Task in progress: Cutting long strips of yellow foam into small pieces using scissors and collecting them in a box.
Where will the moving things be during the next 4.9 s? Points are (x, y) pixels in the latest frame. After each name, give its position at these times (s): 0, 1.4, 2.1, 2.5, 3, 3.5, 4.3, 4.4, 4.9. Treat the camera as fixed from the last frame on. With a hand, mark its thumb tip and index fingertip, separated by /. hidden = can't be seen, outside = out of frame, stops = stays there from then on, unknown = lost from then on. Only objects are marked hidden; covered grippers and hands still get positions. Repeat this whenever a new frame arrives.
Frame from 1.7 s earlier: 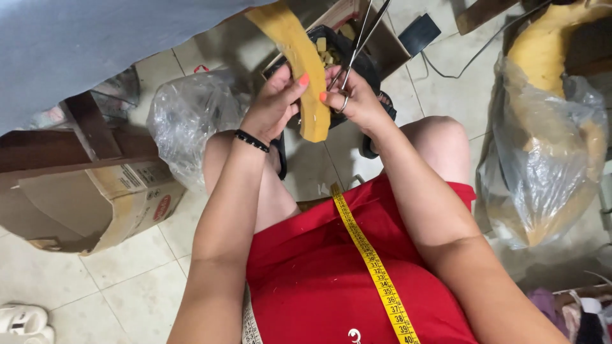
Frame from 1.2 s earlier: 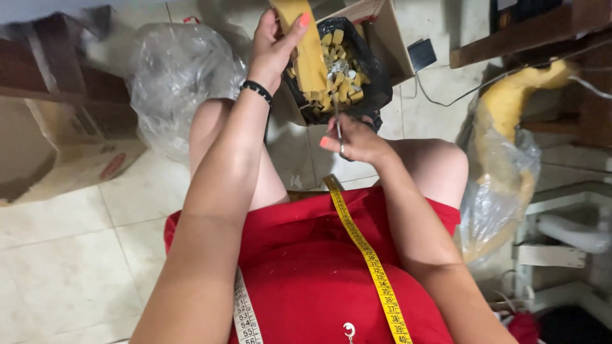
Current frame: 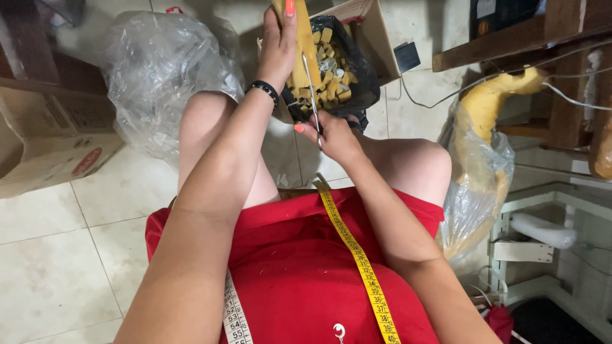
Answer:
metal scissors: (314, 107) (326, 109) (319, 98) (324, 95) (320, 90) (323, 102) (319, 97) stops
yellow foam strip: (302, 40) (318, 42) (312, 40) (321, 41) (318, 41) (320, 47) (315, 48) (317, 51) (319, 55)
left hand: (288, 12)/(284, 5) (314, 27)/(315, 19) (304, 18)/(303, 9) (316, 34)/(318, 24) (301, 15)/(300, 1) (310, 40)/(311, 51) (300, 17)/(303, 26) (306, 21)/(305, 17) (309, 27)/(311, 41)
right hand: (300, 127)/(315, 131) (308, 114)/(324, 119) (310, 120)/(325, 133) (315, 113)/(325, 125) (314, 116)/(328, 131) (315, 124)/(324, 126) (312, 128)/(326, 133) (314, 128)/(326, 130) (315, 120)/(320, 123)

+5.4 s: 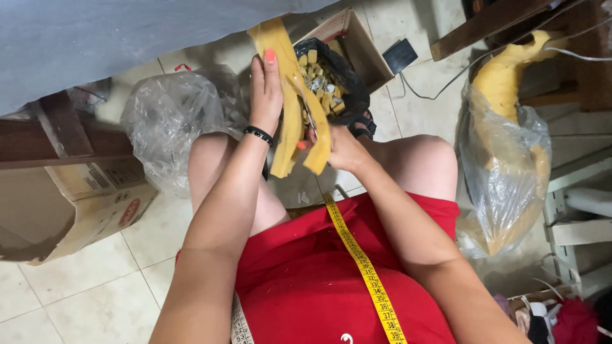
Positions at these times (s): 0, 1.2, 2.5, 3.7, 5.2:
metal scissors: (308, 115) (300, 106) (305, 91) (295, 111) (303, 88)
yellow foam strip: (291, 84) (305, 104) (309, 102) (309, 114) (312, 121)
left hand: (268, 54)/(271, 52) (285, 71)/(279, 61) (296, 78)/(287, 74) (261, 62)/(266, 46) (333, 109)/(312, 75)
right hand: (301, 145)/(320, 148) (312, 139)/(313, 136) (308, 129)/(321, 130) (304, 143)/(319, 139) (322, 129)/(326, 126)

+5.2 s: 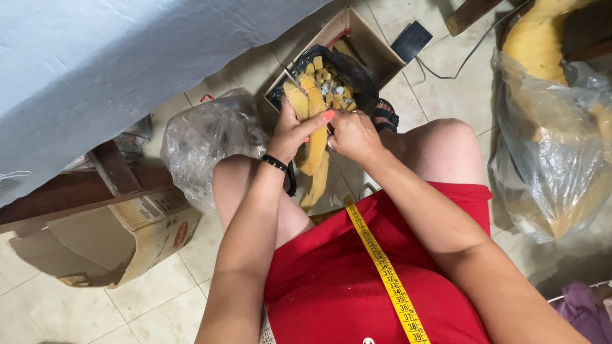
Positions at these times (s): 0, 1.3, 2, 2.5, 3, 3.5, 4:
metal scissors: (308, 97) (393, 68) (387, 76) (395, 70) (368, 81) (377, 64) (382, 50)
yellow foam strip: (318, 129) (367, 84) (367, 83) (367, 79) (337, 81) (340, 146) (336, 151)
yellow foam strip: hidden (226, 113) (190, 153) (209, 147) (204, 161) stops
cardboard box with black liner: (338, 73) (338, 73) (338, 73) (338, 73) (338, 73) (328, 83) (327, 87)
left hand: (334, 113)/(310, 85) (271, 105)/(225, 70) (219, 160)/(182, 137) (210, 162)/(190, 137) (315, 113)/(284, 60) (350, 157)/(348, 149) (342, 153)/(352, 153)
right hand: (333, 133)/(337, 129) (368, 75)/(377, 74) (364, 74)/(364, 68) (370, 69)/(373, 73) (330, 95)/(338, 94) (350, 88)/(379, 75) (380, 69)/(377, 67)

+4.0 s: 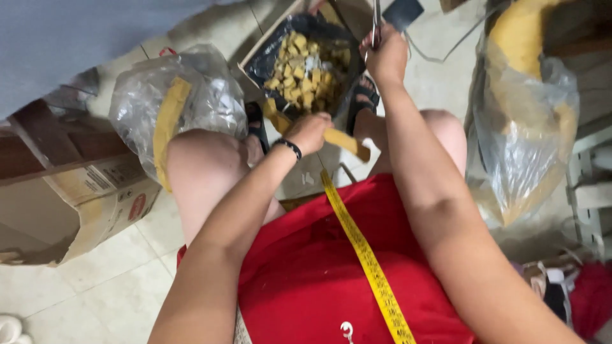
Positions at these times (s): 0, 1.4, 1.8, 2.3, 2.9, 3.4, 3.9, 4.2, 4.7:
metal scissors: (377, 24) (314, 94) (313, 94) (315, 99) (316, 99) (314, 100) (320, 100) stops
yellow foam strip: (316, 132) (258, 85) (263, 83) (264, 70) (274, 83) (283, 87) (290, 85) (296, 88) (297, 84)
left hand: (322, 135)/(332, 135) (266, 89)/(266, 75) (265, 88)/(270, 70) (260, 79)/(263, 64) (268, 91)/(278, 76) (283, 93)/(289, 81) (281, 94)/(292, 78) (291, 97)/(298, 81) (291, 95)/(299, 75)
right hand: (371, 46)/(369, 43) (303, 114)/(322, 127) (303, 111)/(319, 133) (307, 114)/(321, 145) (305, 117)/(321, 135) (305, 115)/(315, 142) (308, 117)/(319, 133) (306, 117)/(312, 140) (308, 118)/(321, 139)

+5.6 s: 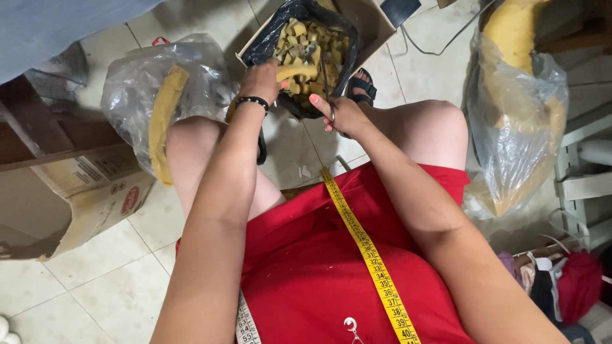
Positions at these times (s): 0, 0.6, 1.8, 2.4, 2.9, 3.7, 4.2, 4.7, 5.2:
yellow foam strip: (284, 74) (289, 71) (284, 72) (284, 75) (288, 70) (293, 68) (292, 71) (296, 67) (304, 72)
left hand: (283, 85)/(276, 69) (285, 86)/(281, 68) (267, 75)/(280, 64) (263, 77)/(281, 65) (284, 89)/(282, 64) (286, 62)/(290, 64) (280, 66)/(294, 65) (272, 73)/(292, 62) (287, 77)/(300, 71)
right hand: (311, 95)/(316, 109) (310, 93)/(321, 118) (314, 91)/(322, 122) (309, 100)/(317, 130) (312, 93)/(319, 116) (309, 100)/(314, 134) (310, 96)/(328, 124) (311, 101)/(310, 118) (311, 99)/(326, 124)

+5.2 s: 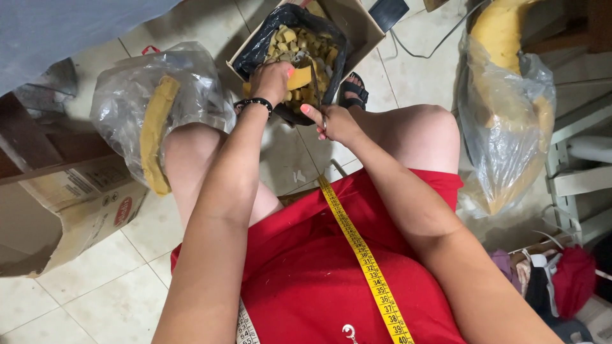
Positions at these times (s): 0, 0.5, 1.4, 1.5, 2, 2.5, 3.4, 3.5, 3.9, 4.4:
yellow foam strip: (295, 78) (298, 79) (304, 74) (305, 73) (295, 66) (312, 71) (298, 72) (298, 73) (294, 68) (302, 74)
left hand: (277, 84)/(290, 78) (290, 71)/(297, 73) (290, 84)/(304, 62) (290, 84)/(307, 60) (289, 74)/(286, 53) (296, 95)/(303, 60) (282, 83)/(294, 66) (282, 83)/(296, 67) (285, 82)/(291, 59) (289, 87)/(295, 75)
right hand: (301, 106)/(318, 130) (299, 109)/(311, 132) (303, 101)/(308, 125) (302, 102)/(312, 126) (306, 100)/(316, 122) (306, 93)/(319, 124) (306, 100)/(308, 120) (306, 101)/(316, 124) (309, 97)/(316, 118) (305, 101)/(322, 124)

